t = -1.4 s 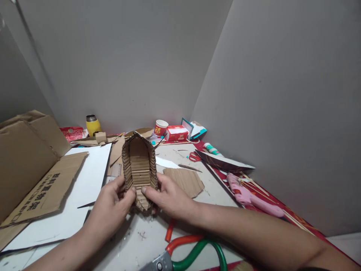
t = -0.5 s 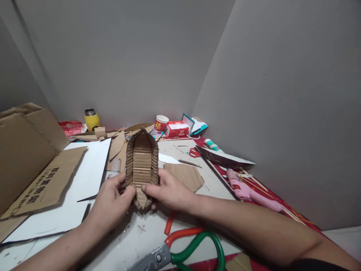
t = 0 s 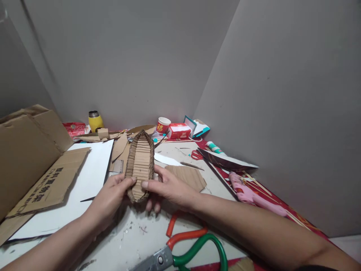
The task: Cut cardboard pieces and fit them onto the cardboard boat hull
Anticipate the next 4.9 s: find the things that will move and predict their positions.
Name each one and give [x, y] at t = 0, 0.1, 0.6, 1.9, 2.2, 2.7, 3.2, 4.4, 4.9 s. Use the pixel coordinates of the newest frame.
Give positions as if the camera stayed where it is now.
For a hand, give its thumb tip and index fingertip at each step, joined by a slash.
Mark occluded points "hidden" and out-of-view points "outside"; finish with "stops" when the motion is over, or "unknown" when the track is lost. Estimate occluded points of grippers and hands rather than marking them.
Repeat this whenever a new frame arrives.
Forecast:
cardboard boat hull: [140, 166] [136, 163] [138, 174] [134, 168] [138, 172] [142, 175] [143, 177] [143, 170] [143, 176]
long leaf-shaped corrugated cardboard piece: [141, 166] [137, 163] [138, 175] [134, 168] [137, 171] hidden hidden hidden hidden
left hand: [141, 178]/[146, 185] [138, 175]/[144, 180] [141, 177]/[144, 172] [137, 180]/[137, 187] [137, 176]/[139, 187] [143, 186]/[145, 186] [143, 184]/[143, 189] [134, 174]/[132, 181] [137, 175]/[135, 179]
right hand: [140, 186]/[139, 174] [141, 179]/[141, 169] [143, 184]/[141, 183] [149, 174]/[144, 162] [149, 193]/[141, 191] [154, 187]/[149, 184] [151, 180]/[147, 183] [144, 197]/[153, 145] [145, 199]/[141, 160]

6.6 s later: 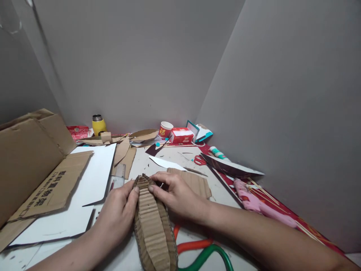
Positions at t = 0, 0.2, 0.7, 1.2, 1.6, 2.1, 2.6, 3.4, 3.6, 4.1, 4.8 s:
cardboard boat hull: [153, 227] [153, 227] [149, 224] [150, 223] [150, 220] [148, 223] [149, 226] [146, 232] [147, 231] [152, 232] [153, 237]
long leaf-shaped corrugated cardboard piece: [151, 222] [152, 223] [148, 221] [149, 219] [149, 216] [147, 219] [148, 221] [146, 226] [146, 226] [150, 227] [150, 235]
left hand: [141, 186]/[149, 190] [141, 186]/[150, 184] [143, 191]/[149, 181] [145, 185]/[144, 176] [149, 195]/[151, 182] [145, 190]/[151, 183] [141, 185]/[139, 180] [140, 188]/[147, 182] [139, 192]/[147, 183] [142, 201]/[146, 187] [152, 200]/[156, 188]
right hand: [150, 186]/[146, 190] [151, 186]/[146, 189] [150, 187]/[146, 185] [150, 189]/[148, 191] [150, 188]/[152, 191] [150, 190]/[152, 195] [150, 185]/[145, 186] [150, 193]/[139, 187] [150, 195]/[140, 186] [155, 196]/[143, 181] [156, 196]/[144, 189]

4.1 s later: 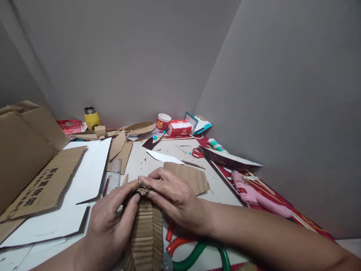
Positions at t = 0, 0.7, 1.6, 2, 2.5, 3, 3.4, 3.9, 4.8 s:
cardboard boat hull: [147, 232] [148, 235] [134, 226] [129, 215] [129, 221] [121, 214] [129, 236] [134, 243] [142, 241]
long leaf-shaped corrugated cardboard piece: [144, 227] [143, 236] [132, 221] [127, 213] [125, 228] [116, 219] [123, 245] [129, 248] [148, 213]
large scissors with green and orange handles: [177, 257] [177, 257] [177, 257] [177, 257] [171, 269] [185, 249] [190, 171] [172, 194] [177, 179]
left hand: [136, 199]/[141, 184] [146, 198]/[152, 185] [139, 182]/[147, 181] [136, 185]/[136, 187] [137, 202]/[142, 194] [132, 188]/[134, 192] [145, 197]/[149, 205] [147, 198]/[155, 207] [155, 221]/[161, 196]
right hand: [150, 193]/[136, 179] [151, 195]/[137, 188] [150, 178]/[146, 169] [157, 184]/[154, 180] [206, 253]/[191, 250] [219, 245]/[211, 243] [174, 193]/[179, 181] [167, 192]/[167, 193] [167, 185]/[171, 181]

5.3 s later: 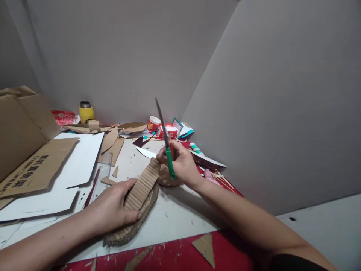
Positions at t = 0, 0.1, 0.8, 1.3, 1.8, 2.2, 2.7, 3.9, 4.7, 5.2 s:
cardboard boat hull: [134, 218] [133, 215] [130, 241] stops
long leaf-shaped corrugated cardboard piece: [143, 185] [146, 174] outside hidden outside [17, 155] [17, 164] [3, 184] outside [1, 149]
large scissors with green and orange handles: [167, 145] [178, 135] hidden [178, 221] [182, 255] [178, 236] [180, 232] [177, 230] [189, 225] [196, 238]
left hand: [139, 213]/[147, 189] [143, 204]/[145, 179] [114, 175]/[121, 197] [95, 169]/[103, 178] [111, 171]/[115, 171] [113, 176]/[118, 186] [124, 183]/[125, 199] [131, 195]/[136, 194] [98, 167]/[112, 185] [103, 170]/[96, 199]
right hand: [158, 156]/[163, 152] [168, 147]/[174, 145] [139, 173]/[155, 173] [171, 253]/[159, 219] outside/[159, 242] [172, 268]/[156, 235] [177, 264]/[172, 238] [166, 254]/[169, 232] [179, 243]/[173, 226] [195, 264]/[185, 241]

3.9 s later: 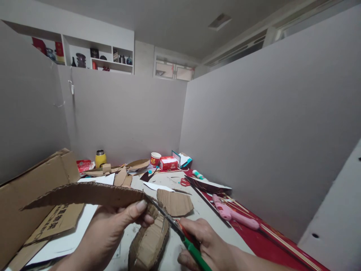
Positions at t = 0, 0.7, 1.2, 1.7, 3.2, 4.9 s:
long leaf-shaped corrugated cardboard piece: [90, 194] [81, 183] [89, 179] [107, 181] [112, 187] [117, 194]
large scissors with green and orange handles: [180, 233] [186, 225] [192, 233] [197, 235] [204, 239] [201, 240]
left hand: [145, 200]/[147, 203] [127, 185]/[134, 197] [129, 187]/[125, 208] [138, 198]/[129, 214] [136, 203]/[133, 218] [141, 210]/[132, 230]
right hand: [177, 257]/[181, 249] [185, 248]/[182, 241] [199, 262]/[193, 252] [201, 261]/[202, 257] [214, 270]/[222, 259] [214, 269]/[221, 258]

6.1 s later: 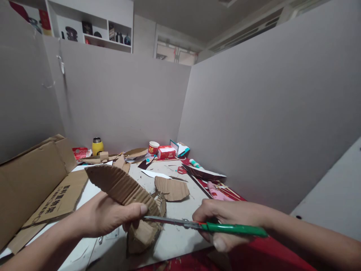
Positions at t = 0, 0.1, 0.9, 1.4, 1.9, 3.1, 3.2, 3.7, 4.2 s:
cardboard boat hull: [144, 228] [144, 228] [144, 228] [144, 228] [144, 228] [175, 223] [171, 225] [153, 221] [176, 232]
long leaf-shaped corrugated cardboard piece: [122, 188] [123, 188] [124, 195] [127, 196] [118, 180] [118, 195] [118, 192] [119, 203] [147, 228]
large scissors with green and orange handles: [199, 225] [199, 225] [201, 226] [204, 226] [207, 235] [204, 198] stops
left hand: [147, 205]/[132, 225] [148, 205]/[133, 225] [151, 211]/[138, 227] [153, 212]/[134, 224] [146, 189]/[134, 211] [136, 174]/[133, 159] [135, 172]/[131, 155] [137, 179]/[129, 166] [154, 219]/[162, 190]
right hand: [219, 257]/[217, 244] [216, 251]/[217, 245] [223, 269]/[217, 245] [220, 264]/[215, 241] [217, 250]/[224, 240] [183, 250]/[168, 203] [181, 250]/[165, 204] [153, 238]/[145, 226] [151, 206]/[149, 208]

